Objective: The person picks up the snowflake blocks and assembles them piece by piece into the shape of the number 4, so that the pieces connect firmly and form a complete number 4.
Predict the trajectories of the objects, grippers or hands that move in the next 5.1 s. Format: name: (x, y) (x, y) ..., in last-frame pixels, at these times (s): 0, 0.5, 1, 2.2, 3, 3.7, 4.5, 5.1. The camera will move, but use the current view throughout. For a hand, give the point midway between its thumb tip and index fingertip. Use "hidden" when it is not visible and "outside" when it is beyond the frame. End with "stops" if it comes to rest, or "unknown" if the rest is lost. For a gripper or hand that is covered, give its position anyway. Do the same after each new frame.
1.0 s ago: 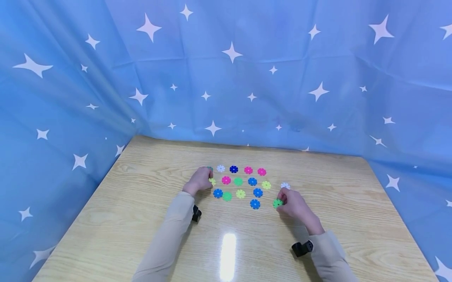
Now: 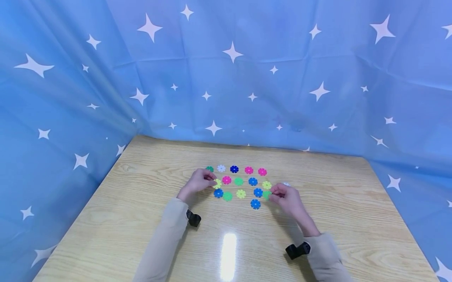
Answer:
yellow snowflake block: (218, 183) (230, 184) (237, 184) (236, 181) (231, 177) (225, 175) stops
light green snowflake block: (267, 195) (252, 188) (246, 184) (244, 180) (239, 176) (233, 174) stops
left hand: (222, 182) (234, 182) (240, 183) (241, 181) (234, 177) (229, 175) stops
right hand: (275, 195) (261, 188) (256, 185) (254, 182) (265, 175) (287, 178) (293, 188) (293, 186)

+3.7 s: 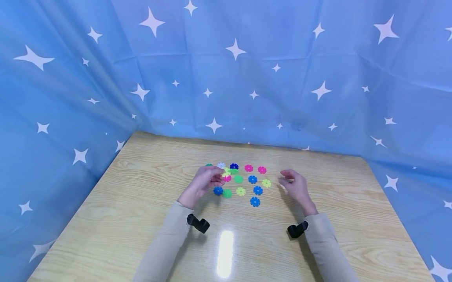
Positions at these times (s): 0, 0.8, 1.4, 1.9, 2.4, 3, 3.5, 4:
yellow snowflake block: (226, 172) (225, 173) (225, 173) (227, 174) (230, 176) stops
white snowflake block: hidden (287, 185) (286, 185) (275, 183) (259, 180) (249, 179) (249, 180) (246, 180)
left hand: (230, 173) (229, 173) (228, 174) (231, 175) (234, 177) stops
right hand: (287, 177) (293, 187) (293, 185) (284, 182) (268, 179) (258, 179) (256, 180) (254, 179)

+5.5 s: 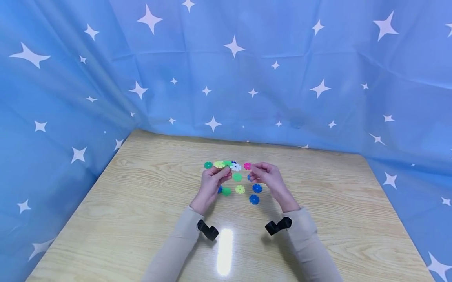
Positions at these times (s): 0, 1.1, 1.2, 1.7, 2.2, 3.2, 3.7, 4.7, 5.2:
yellow snowflake block: hidden (265, 181) (265, 181) (267, 179) (262, 173) (247, 163) stops
right hand: (256, 167) (272, 180) (271, 181) (273, 181) (270, 171) (256, 162) stops

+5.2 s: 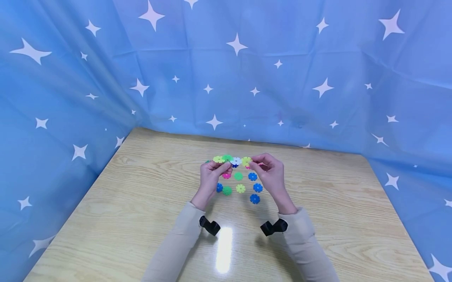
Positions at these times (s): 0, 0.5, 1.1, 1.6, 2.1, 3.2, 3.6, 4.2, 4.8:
yellow snowflake block: (219, 159) (219, 160) (219, 160) (218, 159) (216, 155) (205, 156) stops
light green snowflake block: (227, 157) (228, 158) (228, 158) (226, 157) (225, 155) (214, 155) stops
white snowflake block: (236, 161) (236, 162) (237, 161) (235, 160) (234, 157) (223, 158) stops
yellow snowflake block: (246, 161) (245, 162) (246, 161) (243, 160) (242, 159) (232, 158) stops
right hand: (256, 161) (255, 161) (255, 160) (252, 161) (252, 157) (263, 166) (262, 174) (259, 177) (260, 168)

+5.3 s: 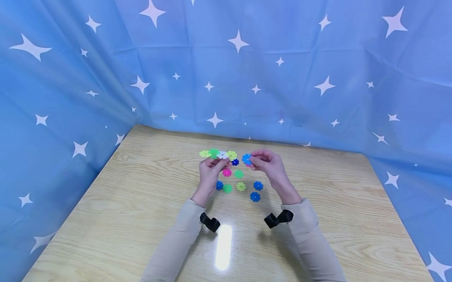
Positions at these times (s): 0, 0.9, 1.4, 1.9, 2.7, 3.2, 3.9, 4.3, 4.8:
yellow snowflake block: (205, 154) (206, 156) (204, 157) (202, 157) (202, 158) (203, 159) (201, 157) (198, 155) (196, 155)
light green snowflake block: (214, 153) (215, 155) (214, 156) (212, 155) (212, 156) (212, 159) (211, 157) (207, 153) (204, 153)
white snowflake block: (222, 155) (223, 156) (222, 157) (220, 156) (220, 159) (221, 160) (220, 158) (216, 154) (213, 153)
yellow snowflake block: (232, 156) (232, 157) (231, 158) (229, 156) (230, 159) (230, 161) (229, 159) (225, 153) (222, 151)
blue snowflake block: (247, 159) (242, 159) (240, 159) (238, 159) (237, 163) (238, 164) (237, 161) (234, 155) (231, 153)
right hand: (256, 157) (249, 156) (247, 156) (247, 157) (246, 166) (247, 167) (245, 164) (248, 156) (265, 155)

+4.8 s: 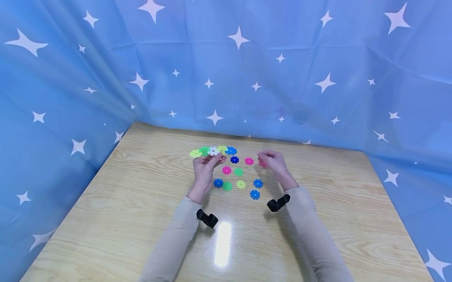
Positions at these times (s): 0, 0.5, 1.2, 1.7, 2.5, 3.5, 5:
pink snowflake block: (263, 163) (261, 163) (263, 165) (260, 161) (244, 153) stops
right hand: (265, 153) (266, 160) (270, 167) (267, 159) (254, 152) (250, 154) (251, 156)

